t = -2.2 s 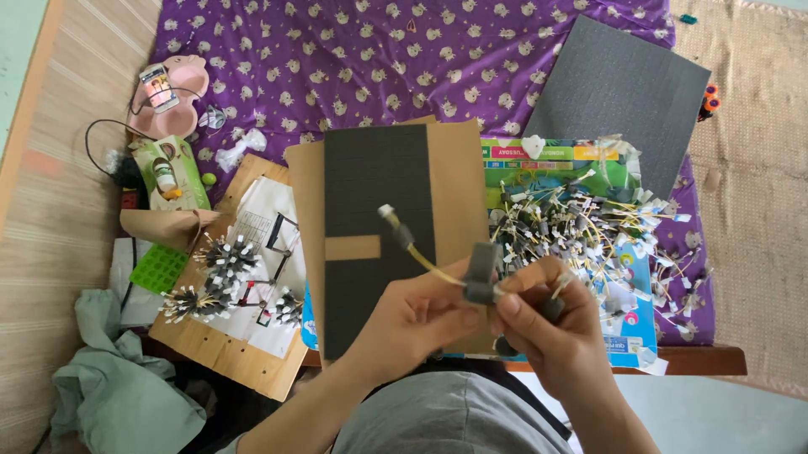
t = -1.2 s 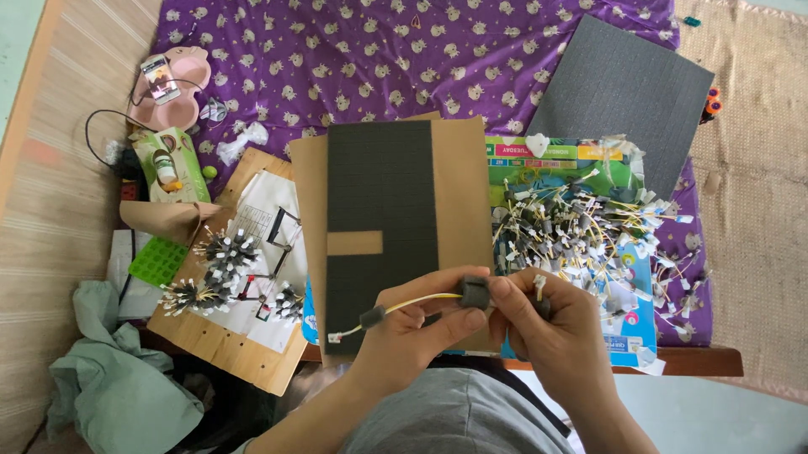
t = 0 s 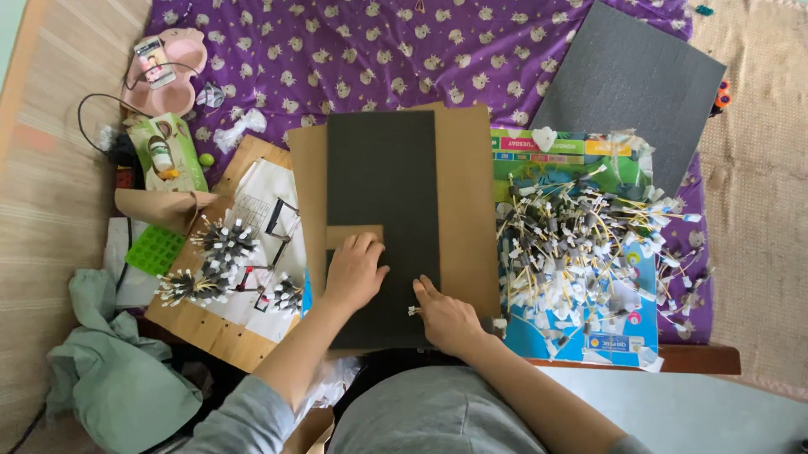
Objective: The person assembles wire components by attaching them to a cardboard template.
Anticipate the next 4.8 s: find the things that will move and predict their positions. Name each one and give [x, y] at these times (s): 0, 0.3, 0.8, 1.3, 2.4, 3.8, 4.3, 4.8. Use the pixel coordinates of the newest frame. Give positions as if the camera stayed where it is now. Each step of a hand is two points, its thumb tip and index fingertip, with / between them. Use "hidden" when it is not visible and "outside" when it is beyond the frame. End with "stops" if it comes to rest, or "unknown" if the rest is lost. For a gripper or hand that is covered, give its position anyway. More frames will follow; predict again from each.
bunch of foam-wrapped yellow wires: [457, 319] [458, 324] [458, 322] [607, 329] [514, 343] [537, 333] [536, 326] [537, 324]
yellow wire with white connectors: hidden hidden hidden hidden [479, 274] [510, 236] [482, 251] [470, 243]
yellow wire with white connectors: hidden hidden hidden hidden [469, 288] [405, 238] stops
dark gray foam strip: [362, 260] [363, 259] [238, 232] [355, 257] [437, 286] [391, 255] [488, 273] [488, 279]
left hand: [384, 271]/[380, 253] [388, 267]/[373, 264] [206, 220]/[231, 226] [336, 241]/[340, 221] [446, 274]/[445, 269] [396, 257]/[376, 216] [493, 283]/[478, 276] [499, 280]/[474, 283]
right hand: [426, 314]/[414, 284] [422, 318]/[417, 286] [427, 315]/[420, 287] [565, 314]/[575, 310] [508, 277]/[499, 272] [541, 265]/[527, 242] [503, 289]/[500, 285] [493, 299]/[498, 297]

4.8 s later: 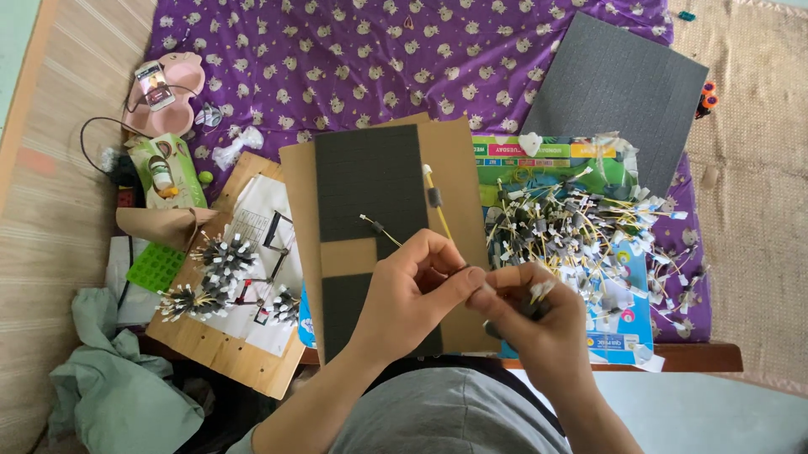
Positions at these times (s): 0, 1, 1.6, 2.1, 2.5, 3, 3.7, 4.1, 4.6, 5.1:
bunch of foam-wrapped yellow wires: [520, 315] [544, 334] [524, 330] [531, 323] [524, 322] [512, 329] [498, 323] [458, 325] [458, 329] [478, 321]
yellow wire with white connectors: [452, 240] [455, 316] [460, 265] [448, 281] [438, 290] [433, 274] hidden hidden hidden hidden
yellow wire with white connectors: [391, 238] [391, 238] [391, 238] [391, 238] [391, 238] [391, 238] [406, 250] [405, 301] [411, 314] [439, 245]
dark gray foam strip: [470, 273] [472, 285] [486, 282] [476, 278] [473, 286] [375, 207] hidden hidden hidden hidden
dark gray foam strip: hidden hidden hidden hidden hidden hidden hidden [403, 243] [403, 259] [405, 272]
left hand: [479, 273]/[456, 277] [466, 286]/[487, 215] [468, 309]/[486, 308] [465, 312]/[481, 250] [465, 317]/[477, 259] [466, 312]/[454, 320] [417, 259]/[417, 260] [391, 256]/[368, 243] [423, 233]/[424, 228] [423, 259]/[431, 218]
right hand: [477, 294]/[482, 292] [495, 314]/[502, 315] [519, 284]/[522, 289] [500, 305]/[503, 296] [500, 288]/[495, 295] [503, 264]/[484, 290] [472, 271]/[466, 261] [422, 299]/[423, 276] [423, 311]/[419, 279] [463, 263]/[454, 257]

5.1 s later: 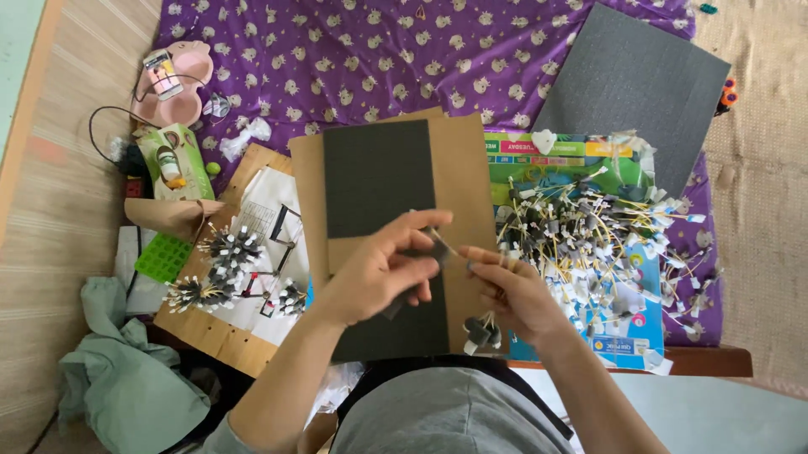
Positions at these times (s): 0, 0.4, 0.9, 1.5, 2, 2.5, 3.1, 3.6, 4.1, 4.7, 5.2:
bunch of foam-wrapped yellow wires: [486, 325] [519, 329] [525, 334] [524, 340] [524, 339] [538, 361] [539, 338] [530, 347] [533, 346] [528, 325] [474, 325]
yellow wire with white connectors: [448, 247] [460, 248] [461, 261] [458, 261] [450, 258] [445, 339] [473, 263] [448, 284] [436, 305] [504, 321] hidden
dark gray foam strip: [414, 277] [442, 314] [448, 326] [450, 329] [444, 344] [472, 298] [505, 292] [488, 282] [482, 296] [516, 276] hidden
left hand: [433, 264]/[442, 222] [470, 284]/[457, 256] [482, 292]/[454, 285] [482, 290]/[449, 289] [488, 286]/[448, 295] [449, 269]/[466, 259] [484, 324]/[503, 328] [491, 321]/[502, 255] [486, 322]/[500, 274] [504, 359]/[477, 374] [387, 277]/[381, 253]
right hand: [472, 266]/[464, 259] [495, 280]/[499, 268] [496, 297]/[506, 298] [504, 291]/[510, 293] [489, 306]/[508, 309] [504, 313]/[505, 325] [540, 272]/[545, 285] [514, 303]/[517, 310] [515, 287]/[511, 310] [515, 286]/[506, 239] [449, 304]/[441, 291]

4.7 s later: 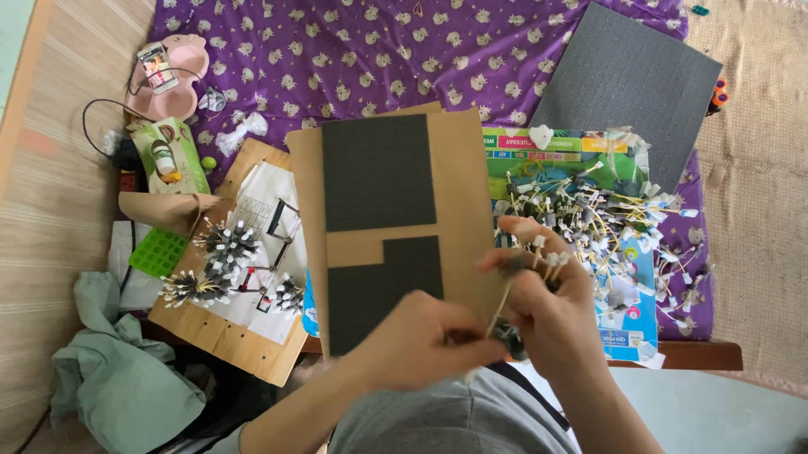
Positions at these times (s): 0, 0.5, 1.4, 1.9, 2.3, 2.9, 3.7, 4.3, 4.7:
bunch of foam-wrapped yellow wires: [524, 313] [470, 317] [467, 335] [567, 322] [555, 316] [496, 351] [510, 326] [507, 339] [521, 350]
yellow wire with white connectors: hidden hidden hidden hidden [510, 237] [459, 231] [444, 233] [438, 256] [425, 317]
dark gray foam strip: [356, 274] [358, 276] [359, 277] [269, 249] [366, 279] [441, 299] [454, 286] [455, 278] [457, 288]
left hand: [500, 346]/[473, 362] [383, 271]/[377, 248] [377, 279]/[368, 275] [271, 241]/[261, 215] [380, 268]/[384, 219] [461, 288]/[470, 244] [470, 269]/[457, 248] [449, 289]/[455, 276] [437, 252]/[446, 244]
right hand: [511, 274]/[502, 229] [445, 296]/[438, 283] [423, 332]/[416, 300] [524, 296]/[525, 287] [517, 276]/[527, 277] [517, 255]/[484, 241] [492, 276]/[492, 268] [501, 281]/[492, 281] [487, 312]/[486, 314]

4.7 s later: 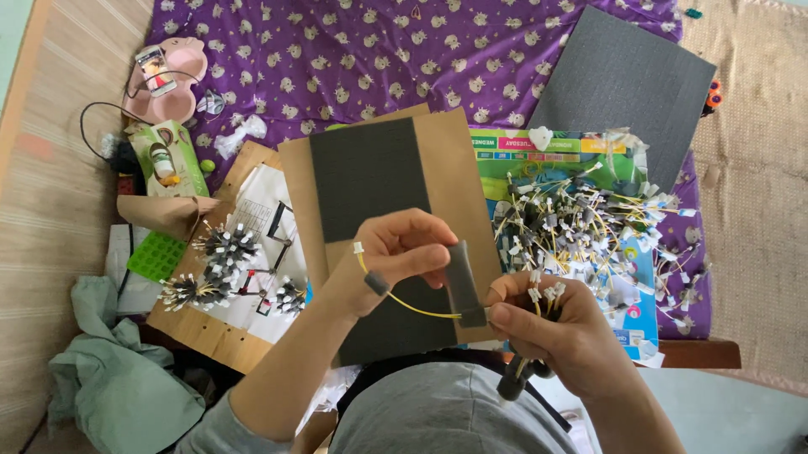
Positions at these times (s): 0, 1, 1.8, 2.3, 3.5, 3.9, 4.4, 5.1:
bunch of foam-wrapped yellow wires: [528, 347] [524, 349] [516, 353] [528, 354] [523, 313] [682, 344] [620, 372] [546, 317]
yellow wire with white connectors: [432, 314] [474, 275] [470, 272] [464, 309] [511, 326] hidden hidden hidden
yellow wire with white connectors: hidden hidden hidden hidden hidden hidden [570, 313] [474, 246]
dark gray foam strip: [463, 285] [494, 282] [525, 286] [513, 299] hidden hidden hidden hidden
left hand: [444, 250]/[452, 242] [489, 320]/[502, 316] [491, 304]/[502, 283] [492, 309]/[510, 255] [521, 343]/[492, 357] [519, 328]/[518, 328] [566, 311]/[560, 307] [472, 254]/[471, 247]
right hand: [493, 309]/[492, 311] [528, 284]/[529, 287] [556, 283]/[551, 282] [547, 304]/[548, 299] [495, 282]/[497, 252] [675, 290]/[654, 276] [583, 331]/[576, 329] [519, 269]/[507, 254]

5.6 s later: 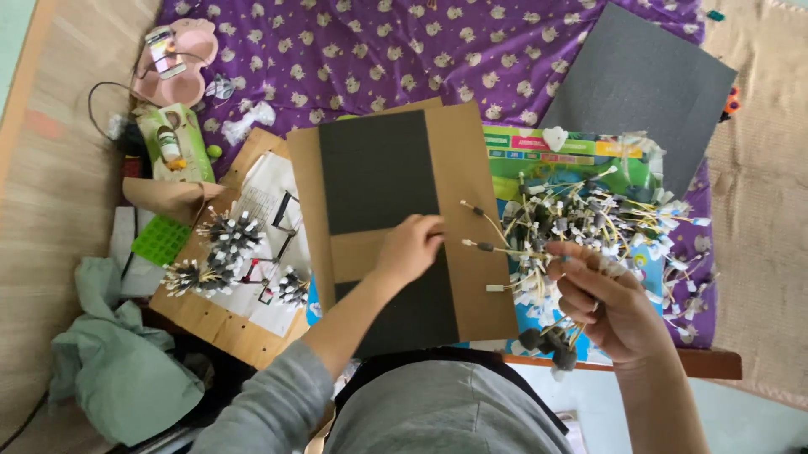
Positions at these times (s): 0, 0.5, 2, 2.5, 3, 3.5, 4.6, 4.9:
bunch of foam-wrapped yellow wires: [568, 330] [489, 334] [527, 338] [540, 343] [555, 372] [560, 359] [563, 369] [553, 364]
yellow wire with white connectors: [520, 252] [430, 312] [470, 252] [474, 260] [458, 323] [519, 299] [474, 292] [461, 298]
dark gray foam strip: hidden [430, 247] [467, 307] [499, 288] [510, 293] [536, 309] [524, 304] [512, 304]
left hand: [443, 240]/[446, 225] [438, 257]/[436, 237] [492, 280]/[481, 280] [484, 304]/[491, 287] [485, 269]/[496, 238] [520, 347]/[542, 331] [517, 344]/[536, 287] [504, 334]/[520, 265]
right hand: [566, 269]/[543, 250] [446, 323]/[445, 277] [508, 287]/[510, 290] [528, 286]/[530, 288] [530, 317]/[533, 321] [549, 291]/[559, 303] [539, 325]/[540, 318] [533, 309]/[533, 310]

